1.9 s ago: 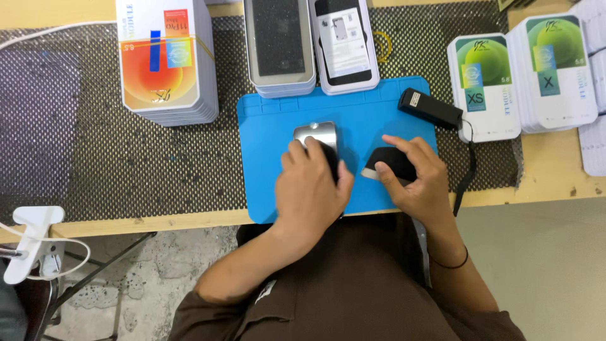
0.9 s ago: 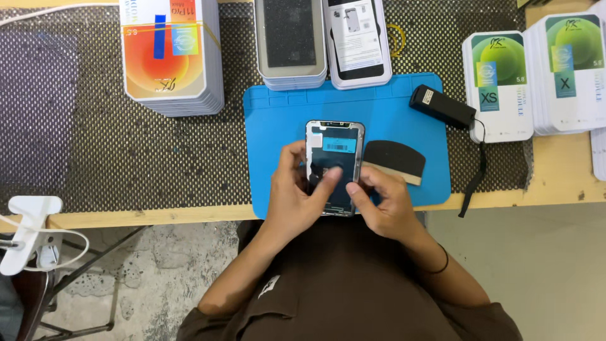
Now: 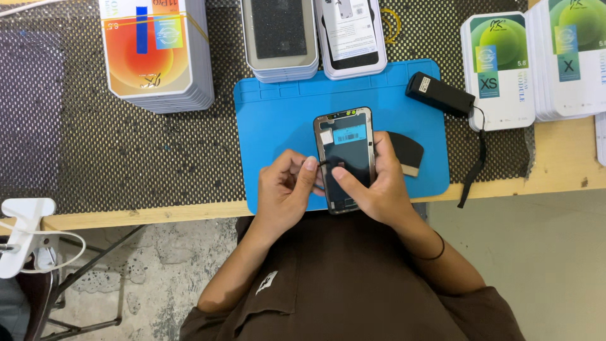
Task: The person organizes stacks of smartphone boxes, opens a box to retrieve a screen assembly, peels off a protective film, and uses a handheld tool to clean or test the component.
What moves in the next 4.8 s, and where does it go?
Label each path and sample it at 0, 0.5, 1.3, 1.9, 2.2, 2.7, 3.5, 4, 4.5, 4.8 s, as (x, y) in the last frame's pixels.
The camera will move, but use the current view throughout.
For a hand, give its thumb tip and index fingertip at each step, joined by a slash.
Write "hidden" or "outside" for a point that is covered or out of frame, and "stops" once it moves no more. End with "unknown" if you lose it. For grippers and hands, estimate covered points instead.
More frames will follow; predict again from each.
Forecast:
phone screen assembly with blue barcode label: (347, 161) (354, 162) (357, 163) (350, 167) (338, 171) (337, 170) (311, 154) (309, 142) (305, 148) (315, 150)
black handheld barcode scanner: (440, 95) (440, 95) (440, 95) (440, 95) (440, 95) (440, 95) (450, 92) (439, 108) (362, 196) (357, 225)
left hand: (315, 161)/(318, 170) (327, 168)/(327, 175) (314, 168)/(329, 174) (336, 183)/(340, 171) (330, 168)/(318, 188) (326, 163)/(314, 187) (315, 164)/(307, 158) (320, 165)/(305, 140) (310, 162)/(300, 156) (315, 162)/(307, 149)
right hand: (336, 168)/(350, 144) (336, 161)/(356, 144) (344, 160)/(358, 145) (357, 163)/(352, 147) (348, 171)/(342, 149) (347, 172)/(340, 149) (411, 112)/(418, 83) (435, 116)/(427, 83) (361, 198)/(346, 176) (358, 212)/(336, 203)

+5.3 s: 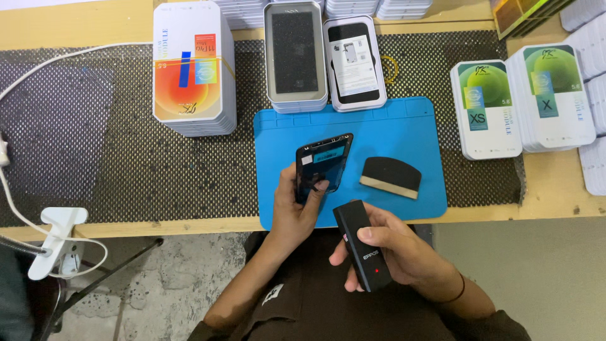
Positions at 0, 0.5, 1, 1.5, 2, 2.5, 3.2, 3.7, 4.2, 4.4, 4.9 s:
phone screen assembly with blue barcode label: (322, 170) (317, 167) (319, 179) (321, 180) (318, 180) (320, 181) (395, 152) (429, 137) (400, 150) (401, 151) (381, 162)
black handheld barcode scanner: (363, 246) (416, 150) (437, 146) stops
white box tray with black foam: (354, 63) (354, 63) (354, 63) (354, 63) (354, 63) (354, 63) (357, 66) (356, 132) (345, 179) stops
white instruction leaflet: (353, 65) (353, 65) (353, 65) (353, 65) (353, 65) (353, 65) (356, 67) (357, 133) (346, 180) (347, 182) (271, 158)
left hand: (323, 185)/(311, 162) (318, 188)/(310, 165) (304, 178)/(313, 178) (301, 177)/(315, 180) (294, 174)/(308, 183) (294, 175)/(310, 185) (342, 122)/(348, 113) (330, 183)/(339, 171) (352, 214)/(351, 180) (352, 211)/(356, 190) (283, 189)/(283, 169)
right hand: (360, 231)/(347, 223) (411, 145)/(422, 132) (337, 196)/(333, 185) (339, 195)/(335, 190) (336, 196)/(332, 187) (338, 197)/(335, 189) (413, 167)/(398, 163) (441, 154)/(429, 147) (418, 166)/(409, 161) (420, 166)/(410, 161) (396, 171)/(392, 173)

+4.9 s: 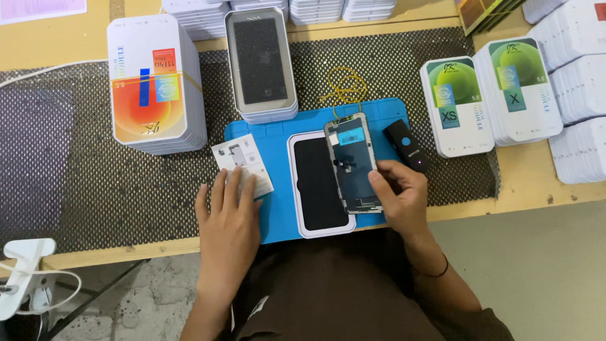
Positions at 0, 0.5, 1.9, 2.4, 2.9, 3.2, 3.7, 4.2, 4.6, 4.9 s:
phone screen assembly with blue barcode label: (355, 164) (314, 173) (331, 184) (345, 179) (352, 173) (349, 175) (329, 182) stops
left hand: (257, 199)/(256, 179) (312, 194)/(309, 165) (315, 189)/(307, 167) (332, 181)/(338, 169) (332, 201)/(339, 181) (329, 201)/(338, 173) (308, 182)/(306, 164) (311, 182)/(302, 166) (323, 194)/(305, 175) (292, 184)/(267, 168)
right hand: (370, 172)/(366, 174) (323, 197)/(326, 183) (361, 183)/(352, 185) (345, 232)/(345, 176) (353, 197)/(353, 169) (344, 212)/(349, 170) (367, 216)/(341, 179) (402, 195)/(356, 178) (406, 193)/(355, 179) (376, 194)/(349, 184)

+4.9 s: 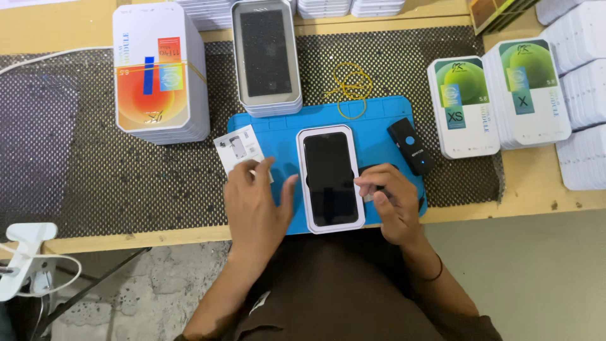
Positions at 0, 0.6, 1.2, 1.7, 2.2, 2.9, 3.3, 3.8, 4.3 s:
white instruction leaflet: (243, 157) (316, 212) (330, 202) (333, 181) (333, 181) hidden hidden hidden hidden
green and white X box lid with blue tape: (266, 53) (266, 53) (266, 53) (266, 53) (266, 78) (345, 173) (330, 180) stops
left hand: (296, 178)/(271, 161) (293, 201)/(304, 212) (322, 186)/(326, 174) (290, 162)/(303, 146) (271, 133)/(261, 130) (331, 232)/(294, 182) (334, 219)/(316, 172) (339, 243)/(313, 164) (329, 230)/(315, 161)
right hand: (381, 191)/(353, 180) (340, 208)/(342, 175) (342, 188)/(329, 180) (334, 187)/(331, 167) (331, 190)/(328, 168) (371, 173)/(373, 142) (351, 170)/(348, 150) (353, 167)/(342, 138) (336, 185)/(349, 162)

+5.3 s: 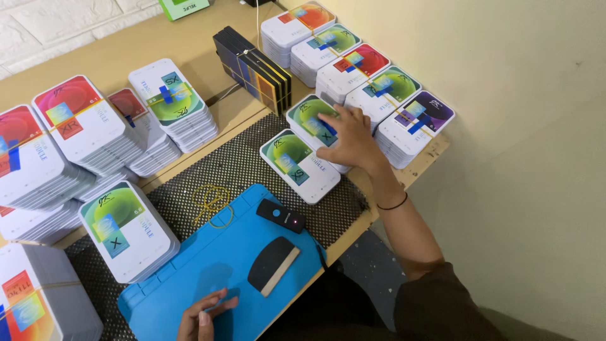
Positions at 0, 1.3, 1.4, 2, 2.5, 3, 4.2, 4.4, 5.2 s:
green and white X box lid with blue tape: (321, 124) (323, 129) (322, 129) (313, 144) stops
green and white X box lid: (125, 231) (125, 231) (125, 231) (125, 231) (115, 233) (189, 286) outside outside (123, 254)
second white box tray with black foam: hidden hidden hidden hidden (151, 264) (196, 287) (214, 299) stops
left hand: (207, 313)/(217, 299) (213, 308)/(224, 298) (212, 307)/(224, 298) (199, 319)/(218, 307) (175, 259)/(106, 253) (233, 305)/(164, 293) outside outside (151, 277)/(113, 273)
right hand: (320, 153)/(319, 115) (321, 155)/(320, 117) (321, 155)/(320, 117) (276, 241)/(260, 211) (242, 326)/(225, 315) (245, 318)/(230, 306) (243, 311)/(235, 306) (243, 330)/(227, 307) outside/(228, 316)

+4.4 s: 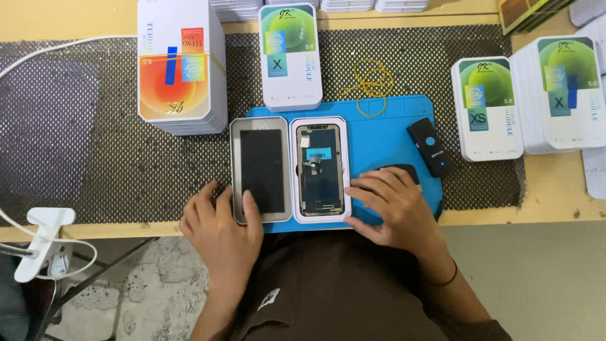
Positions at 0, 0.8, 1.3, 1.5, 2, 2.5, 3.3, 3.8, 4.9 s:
second phone screen assembly with blue barcode label: (320, 170) (320, 170) (320, 170) (320, 170) (320, 170) (320, 170) (252, 154) (258, 153) (336, 187)
green and white X box lid: (261, 170) (283, 74) (284, 57) stops
second white box tray with black foam: (320, 170) (320, 170) (320, 170) (320, 170) (320, 170) (320, 170) (320, 172) (363, 121) (353, 78)
second white instruction leaflet: hidden hidden hidden hidden hidden hidden (320, 188) (364, 135) (354, 89)
left hand: (243, 194)/(232, 190) (299, 114)/(270, 85) (304, 99)/(272, 70) (308, 163)/(291, 157) (327, 198)/(295, 174) (321, 190)/(300, 167) (246, 187)/(225, 170) (247, 186)/(239, 176) (297, 183)/(312, 180)
right hand: (342, 217)/(346, 190) (335, 227)/(340, 197) (338, 227)/(341, 199) (338, 225)/(342, 196) (339, 221)/(343, 193) (340, 221)/(347, 198) (324, 226)/(328, 218) (373, 168)/(378, 160) (342, 196)/(340, 208)

